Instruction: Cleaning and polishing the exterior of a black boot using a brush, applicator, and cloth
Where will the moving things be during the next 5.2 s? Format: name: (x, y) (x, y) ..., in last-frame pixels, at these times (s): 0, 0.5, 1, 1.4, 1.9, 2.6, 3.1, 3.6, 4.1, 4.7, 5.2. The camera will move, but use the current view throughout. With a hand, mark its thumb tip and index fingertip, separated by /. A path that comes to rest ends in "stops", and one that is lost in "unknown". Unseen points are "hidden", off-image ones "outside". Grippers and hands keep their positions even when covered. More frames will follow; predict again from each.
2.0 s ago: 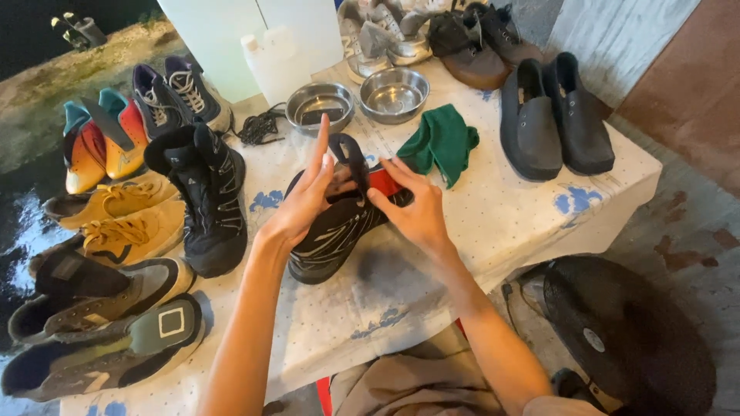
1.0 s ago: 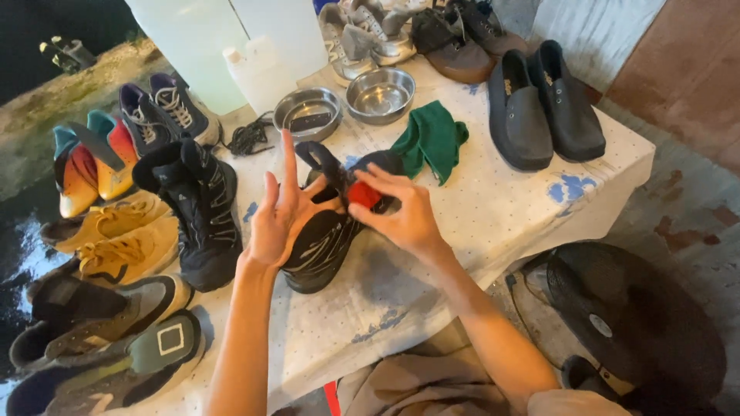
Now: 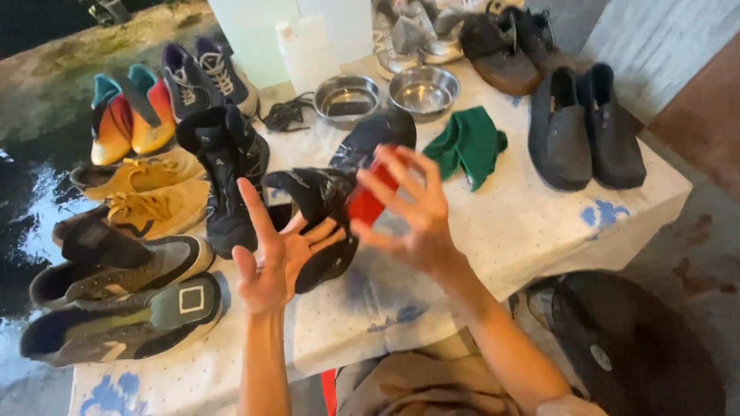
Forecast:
black boot: (339, 194) (327, 196) (332, 204) (334, 211) (374, 210) (415, 213) (420, 213) (402, 188) (352, 215) (344, 216) (330, 216)
red-backed shoe brush: (372, 192) (350, 201) (352, 208) (373, 181) (451, 165) (468, 206) (478, 204) (456, 219) (407, 189) (400, 231) (400, 231)
left hand: (227, 253)/(243, 182) (211, 271)/(229, 198) (226, 294)/(241, 212) (238, 299)/(259, 211) (302, 253)/(338, 146) (427, 141)/(436, 143) (479, 197)/(433, 118) (408, 163)/(396, 90) (352, 188)/(340, 125) (357, 169)/(357, 114) (268, 183)/(295, 121)
right hand: (351, 226)/(358, 181) (338, 239)/(342, 197) (350, 241)/(351, 198) (377, 210)/(371, 181) (452, 205)/(443, 163) (456, 245)/(440, 183) (460, 241)/(463, 176) (420, 268)/(456, 196) (421, 200)/(413, 174) (430, 257)/(435, 188) (455, 145)/(457, 134)

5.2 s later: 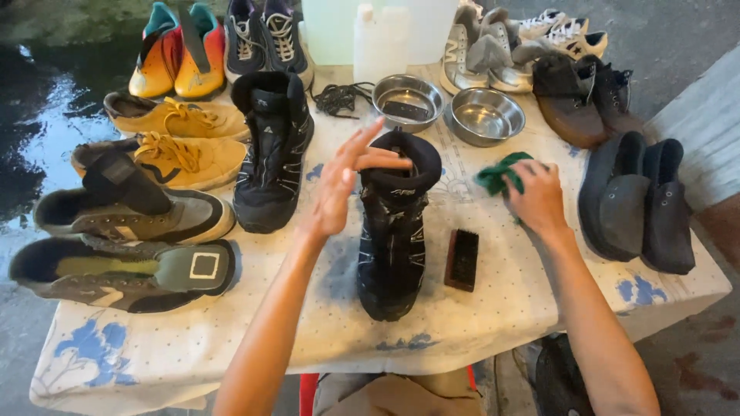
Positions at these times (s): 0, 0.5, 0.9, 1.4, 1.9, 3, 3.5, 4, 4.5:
black boot: (393, 228) (380, 256) (382, 250) (390, 237) (392, 236) (396, 230) (399, 218) (400, 224) (402, 226)
green cloth: (505, 174) (394, 190) (381, 207) (472, 159) (389, 232) (437, 251) (414, 242) (418, 226) (396, 215)
left hand: (343, 176)/(382, 116) (315, 154)/(345, 103) (318, 169)/(342, 94) (270, 192)/(298, 115) (286, 210)/(318, 125) (442, 182)/(436, 108) (430, 192)/(440, 107) (440, 178)/(449, 104) (440, 167)/(454, 120)
right hand: (506, 178)/(511, 168) (378, 238)/(374, 204) (364, 204)/(374, 182) (504, 140)/(487, 121) (378, 219)/(375, 193) (423, 243)/(438, 217) (414, 251)/(403, 234) (420, 233)/(389, 217) (409, 229)/(380, 205)

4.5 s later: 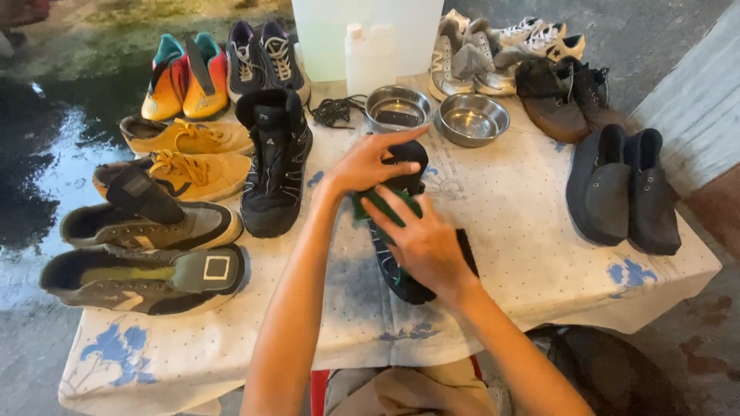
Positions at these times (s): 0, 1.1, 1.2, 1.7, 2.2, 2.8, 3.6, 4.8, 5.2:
green cloth: (388, 210) (447, 236) (433, 223) (427, 257) (433, 230) (431, 219) (438, 267) (432, 245) (430, 225)
left hand: (424, 164)/(434, 121) (416, 173)/(426, 133) (409, 176)/(419, 133) (402, 172)/(411, 130) (399, 169)/(402, 125) (392, 166)/(397, 125) (406, 165)/(412, 130) (415, 175)/(428, 143) (418, 175)/(432, 137)
right hand: (401, 223)/(372, 201) (451, 216)/(442, 187) (438, 198)/(435, 168) (435, 254)/(416, 223) (431, 239)/(407, 209) (423, 240)/(400, 207) (442, 268)/(419, 249) (410, 264)/(400, 251) (416, 242)/(403, 230)

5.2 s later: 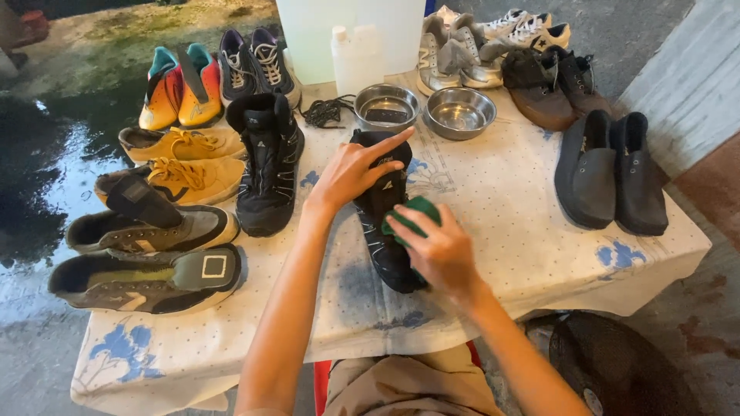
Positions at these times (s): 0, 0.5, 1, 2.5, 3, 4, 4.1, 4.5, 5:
black boot: (383, 211) (380, 215) (380, 216) (373, 218) (377, 213) (380, 211) (381, 212) (383, 211) (384, 230)
green cloth: (416, 217) (418, 208) (412, 228) (411, 206) (422, 210) (411, 210) (413, 216) (409, 197) (374, 168)
left hand: (402, 169)/(412, 132) (405, 171)/(414, 127) (411, 174)/(421, 132) (385, 170)/(404, 135) (384, 162)/(393, 117) (374, 159)/(374, 117) (375, 160)/(375, 117) (372, 158)/(361, 112) (321, 152)/(337, 105)
right hand: (404, 234)/(390, 224) (399, 216)/(388, 205) (405, 238)/(400, 234) (396, 213)/(381, 199) (408, 208)/(395, 193) (401, 199)/(393, 179) (410, 201)/(401, 181) (393, 179)/(397, 167) (358, 195)/(345, 153)

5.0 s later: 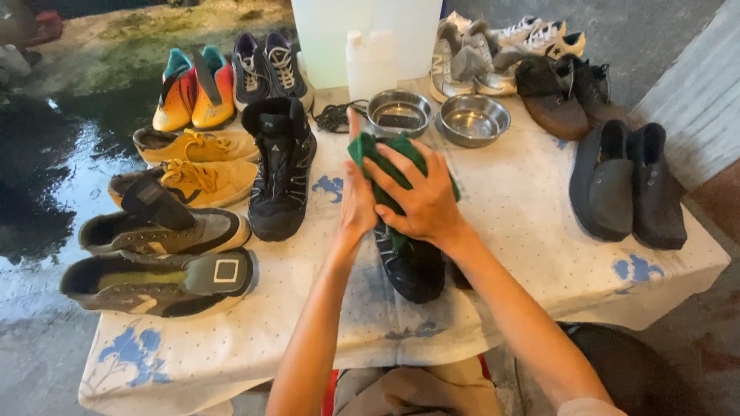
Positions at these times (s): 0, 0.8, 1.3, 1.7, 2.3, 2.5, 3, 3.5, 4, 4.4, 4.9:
black boot: (406, 237) (410, 236) (408, 220) (395, 218) (387, 218) (385, 221) (385, 221) (384, 216) stops
green cloth: (395, 173) (398, 170) (452, 140) (444, 188) (431, 204) (417, 205) (435, 217) (419, 254) (423, 256) (421, 258) (495, 247)
left hand: (346, 157)/(360, 109) (330, 170)/(353, 118) (386, 204)/(338, 135) (390, 189)/(355, 144) (364, 178)/(335, 146) (366, 180)/(331, 147) (360, 175)/(330, 145) (388, 188)/(347, 141) (390, 189)/(363, 150) (398, 188)/(373, 154) (392, 193)/(367, 153)
right hand: (378, 200)/(366, 158) (371, 196)/(380, 168) (508, 86)/(479, 123) (418, 202)/(419, 173) (417, 199)/(424, 158) (385, 205)/(406, 163) (425, 188)/(434, 174) (409, 274)/(391, 266) (418, 265)/(388, 247) (419, 265)/(379, 240) (557, 225)/(530, 203)

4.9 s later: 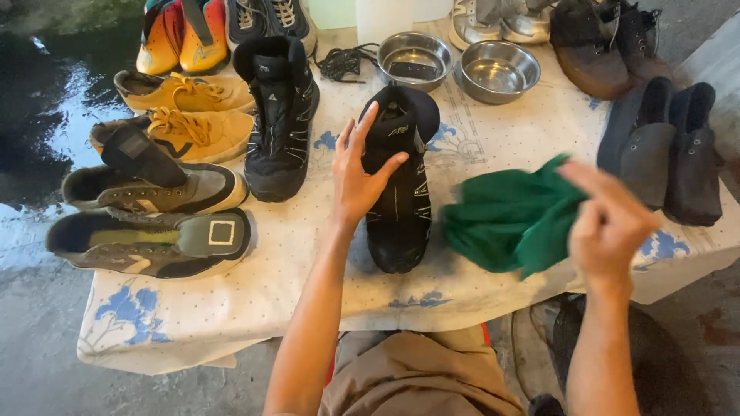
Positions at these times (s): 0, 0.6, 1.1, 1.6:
green cloth: (515, 220) (589, 198) (576, 187) (591, 171)
left hand: (403, 155)/(377, 107) (396, 184)/(401, 168) (334, 237)/(385, 243) (390, 164)/(363, 91)
right hand: (589, 198)/(562, 173) (649, 163)/(646, 148) (594, 154)/(606, 145) (526, 248)/(512, 209)

